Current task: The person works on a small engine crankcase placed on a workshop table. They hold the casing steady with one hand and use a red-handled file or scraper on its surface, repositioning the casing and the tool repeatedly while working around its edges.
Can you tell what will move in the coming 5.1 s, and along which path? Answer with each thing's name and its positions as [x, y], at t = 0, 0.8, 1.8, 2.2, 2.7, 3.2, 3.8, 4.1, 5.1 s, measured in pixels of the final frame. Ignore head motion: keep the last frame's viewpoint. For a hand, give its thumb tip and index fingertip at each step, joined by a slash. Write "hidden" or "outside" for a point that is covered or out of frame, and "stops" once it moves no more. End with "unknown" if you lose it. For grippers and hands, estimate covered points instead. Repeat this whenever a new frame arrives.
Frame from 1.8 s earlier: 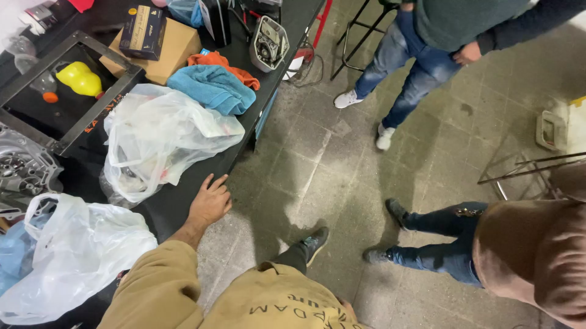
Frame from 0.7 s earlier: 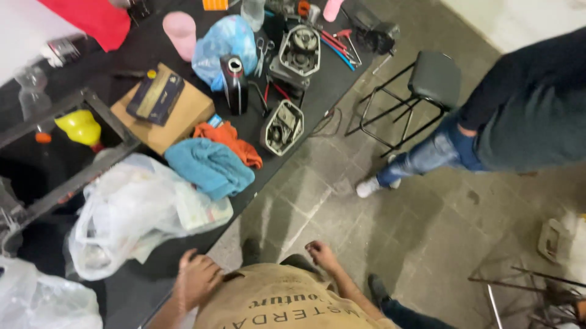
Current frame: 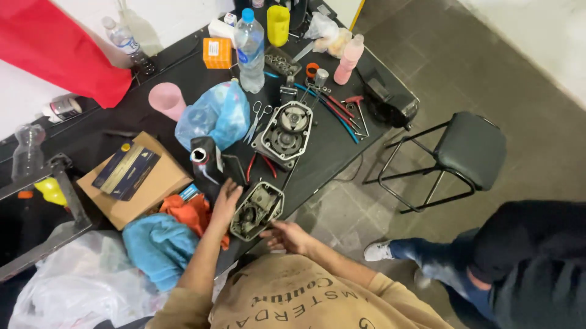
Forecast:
gray crankcase cover with black lever: [256, 211] [260, 216] [282, 176] [281, 127] [264, 123] stops
small steel bolt: hidden hidden hidden hidden hidden hidden hidden [341, 132] [338, 121]
left hand: [238, 190]/[231, 182] [255, 183]/[254, 178] [258, 181]/[259, 178] [258, 132]/[260, 132] [238, 115]/[243, 126] [239, 116]/[242, 125] [240, 118]/[241, 127] [237, 120]/[241, 128] [229, 116]/[238, 125]
right hand: [273, 220]/[268, 229] [277, 225]/[274, 230] [324, 193]/[307, 184] [309, 127]/[303, 132] [288, 118]/[294, 133] [287, 120]/[297, 131] [285, 121]/[296, 130] [285, 123]/[296, 131] [339, 124]/[343, 123]

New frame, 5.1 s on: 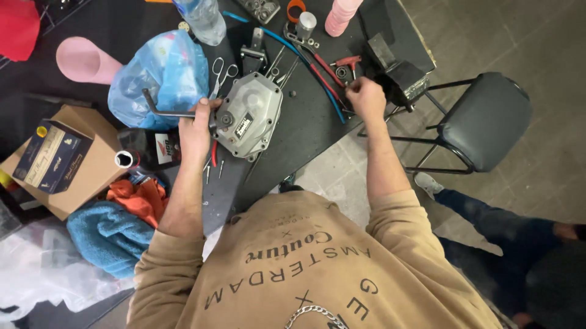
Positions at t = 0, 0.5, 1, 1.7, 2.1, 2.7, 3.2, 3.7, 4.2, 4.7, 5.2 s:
engine crankcase body with gears: [249, 119] [249, 119] [249, 119] [229, 128] [231, 127] [245, 120] [244, 124] [244, 126] [240, 127] [237, 128] [244, 123]
small steel bolt: [348, 87] [270, 119] [252, 128] hidden hidden hidden hidden hidden hidden hidden hidden
small steel bolt: hidden hidden hidden [346, 112] [346, 112] [346, 112] [348, 108] [343, 102] [277, 90] [275, 94] hidden
left hand: [203, 98]/[217, 102] [199, 98]/[219, 96] [196, 97]/[217, 96] [242, 158]/[223, 97] [252, 162]/[215, 110] [258, 159]/[214, 122] stops
right hand: [349, 88]/[353, 86] [280, 118]/[285, 106] [263, 130]/[262, 117] [264, 138]/[275, 80] [269, 133]/[273, 76] [349, 106]/[357, 97] [349, 110]/[353, 109] [349, 106]/[352, 95] [287, 92]/[290, 86] [287, 102]/[284, 94] [367, 92]/[371, 84]

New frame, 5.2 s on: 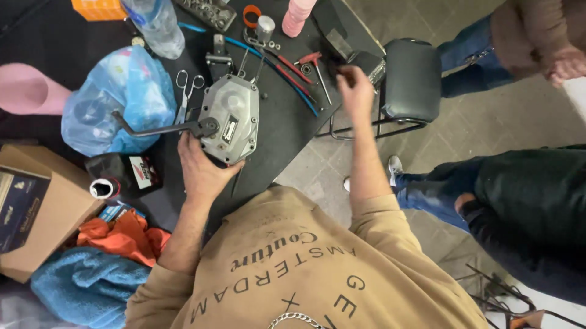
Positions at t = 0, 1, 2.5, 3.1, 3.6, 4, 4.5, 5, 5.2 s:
gray crankcase cover with black lever: [229, 120] [232, 118] [235, 116] [237, 117] [226, 130] [223, 133] [223, 131] [225, 133] [228, 132]
engine crankcase body with gears: [229, 122] [232, 120] [235, 120] [236, 122] [225, 137] [222, 140] [222, 138] [226, 139] [228, 137]
small steel bolt: [312, 100] [311, 92] [233, 156] hidden hidden hidden hidden hidden hidden
small steel bolt: hidden hidden hidden hidden hidden [197, 183] [199, 184] [187, 168] [194, 161]
left hand: [241, 163]/[194, 130] [240, 165]/[195, 126] [240, 163]/[197, 124] [229, 162]/[204, 126] [212, 164]/[185, 141] [206, 186]/[193, 186] [206, 188]/[196, 192] [196, 172]/[193, 164] [204, 160]/[199, 153]
right hand: [334, 81]/[336, 73] [312, 95]/[315, 90] [238, 158]/[234, 151] [248, 160]/[240, 146] [228, 99]/[219, 89] [227, 99]/[216, 89] [227, 99]/[216, 88] [230, 101]/[220, 89] [232, 102]/[221, 89]

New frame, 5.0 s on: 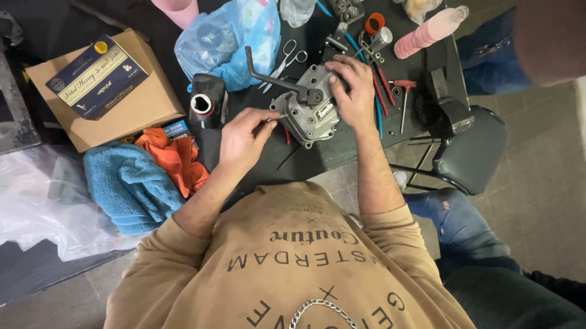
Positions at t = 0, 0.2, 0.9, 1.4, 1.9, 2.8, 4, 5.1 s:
gray crankcase cover with black lever: [309, 106] [312, 106] [315, 107] [310, 107] [312, 109] [312, 110] [311, 104] [324, 114]
engine crankcase body with gears: [307, 111] [310, 111] [312, 111] [306, 111] [309, 114] [310, 114] [307, 108] [323, 116]
small steel bolt: [277, 117] [292, 113] [295, 103] hidden hidden hidden hidden hidden
small steel bolt: hidden hidden hidden [241, 147] [282, 127] [325, 81] hidden hidden
small steel bolt: [259, 146] [259, 146] [259, 146] [259, 146] hidden hidden [260, 147] [364, 79]
left hand: [273, 125]/[275, 117] [289, 118]/[289, 110] [296, 123]/[295, 112] [255, 152]/[240, 144] [278, 134]/[273, 127] [307, 142]/[305, 126] [260, 158]/[250, 153] [314, 163]/[311, 135]
right hand: [331, 80]/[329, 66] [332, 82]/[330, 66] [332, 82]/[331, 66] [331, 82]/[329, 66] [330, 89]/[330, 71] [338, 82]/[344, 74] [339, 80]/[334, 65] [367, 83]/[374, 76]

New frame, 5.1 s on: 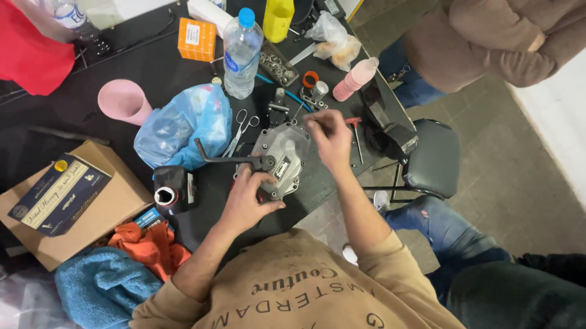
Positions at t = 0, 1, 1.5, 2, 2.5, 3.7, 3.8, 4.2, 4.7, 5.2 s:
gray crankcase cover with black lever: [278, 161] [284, 161] [278, 155] [277, 155] [273, 154] [268, 151] [269, 147] [276, 151] stops
engine crankcase body with gears: [278, 163] [284, 163] [279, 157] [278, 157] [275, 156] [269, 153] [271, 149] [277, 153] stops
small steel bolt: [353, 159] [353, 159] [353, 159] [353, 159] [353, 159] [353, 159] [353, 159] [356, 160] [289, 179] [279, 178]
left hand: [282, 207]/[272, 182] [284, 205]/[271, 171] [270, 192]/[248, 147] [269, 191]/[242, 139] [268, 191]/[238, 139] [265, 192]/[234, 141] [267, 188]/[234, 139] [265, 188]/[235, 140] [267, 190]/[240, 144] [267, 191]/[241, 144]
right hand: [308, 126]/[313, 119] [301, 121]/[287, 125] [310, 132]/[300, 124] [320, 136]/[301, 124] [378, 133]/[357, 133] [401, 167]/[401, 164] [370, 154]/[376, 150] [351, 159]/[355, 155] [295, 182]/[297, 177] [282, 183]/[281, 178]

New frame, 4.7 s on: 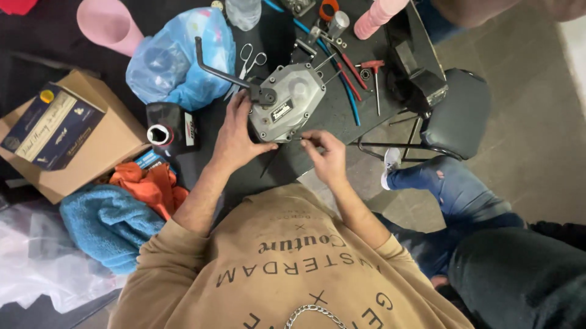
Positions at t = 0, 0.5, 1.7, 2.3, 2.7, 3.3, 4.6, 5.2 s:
red T-handle wrench: [374, 68] [374, 68] [374, 68] [401, 63] [314, 118] [297, 144] [309, 122] [300, 124]
small steel bolt: [299, 138] [285, 137] hidden hidden hidden hidden hidden hidden
right hand: [306, 142]/[308, 136] [290, 142]/[290, 136] [380, 93]/[386, 92] [386, 87]/[384, 89] [309, 136]/[305, 129] [302, 145]/[293, 138] [302, 138]/[297, 130] [299, 134]/[296, 129]

